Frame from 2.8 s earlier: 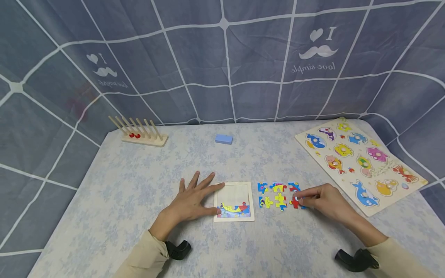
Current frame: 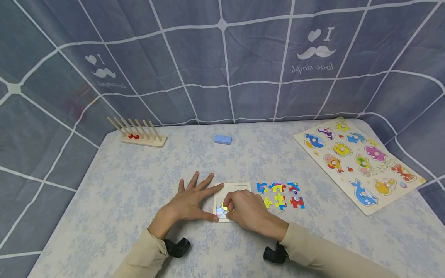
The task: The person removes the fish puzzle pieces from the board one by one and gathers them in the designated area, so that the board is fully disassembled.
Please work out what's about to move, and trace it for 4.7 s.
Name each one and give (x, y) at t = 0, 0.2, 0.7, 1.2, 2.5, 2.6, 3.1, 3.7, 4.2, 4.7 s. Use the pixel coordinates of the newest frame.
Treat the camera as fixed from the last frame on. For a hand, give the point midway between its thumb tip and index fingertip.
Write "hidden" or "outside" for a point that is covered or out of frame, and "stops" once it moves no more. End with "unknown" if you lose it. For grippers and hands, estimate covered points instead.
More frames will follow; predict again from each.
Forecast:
blue and yellow corner jigsaw piece: (221, 212) (221, 211) (221, 213) (221, 212) (265, 210) (266, 215) (266, 219) stops
right hand: (224, 212) (224, 213) (219, 217) (220, 209) (261, 205) (262, 209) (262, 214) (263, 214) (249, 210) (234, 211)

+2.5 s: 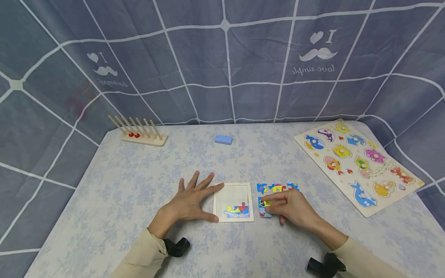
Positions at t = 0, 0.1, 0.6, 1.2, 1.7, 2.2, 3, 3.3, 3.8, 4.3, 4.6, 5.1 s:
blue and yellow corner jigsaw piece: (265, 211) (266, 215) (266, 219) stops
yellow fish-belly jigsaw piece: (233, 212) (233, 212) (233, 212) (233, 212) (233, 212) (233, 212) (232, 211) (232, 211) (231, 214) (231, 214) (235, 211) (269, 213)
right hand: (261, 205) (262, 209) (261, 214) (263, 214) (249, 211) (234, 211) (235, 211) (234, 211) (230, 215) (229, 215) (234, 212) (265, 213)

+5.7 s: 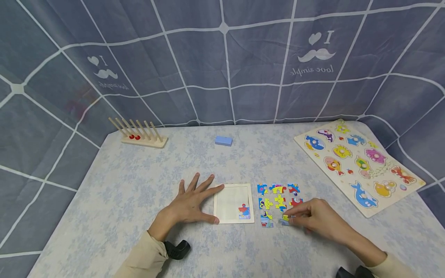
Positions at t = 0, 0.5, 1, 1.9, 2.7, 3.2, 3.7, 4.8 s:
red and blue corner jigsaw piece: (244, 212) (244, 212) (244, 212) (244, 212) (244, 212) (244, 214) (244, 212) (302, 218)
right hand: (284, 220) (281, 222) (281, 220) (267, 211) (244, 210) (244, 211) (240, 210) (298, 211)

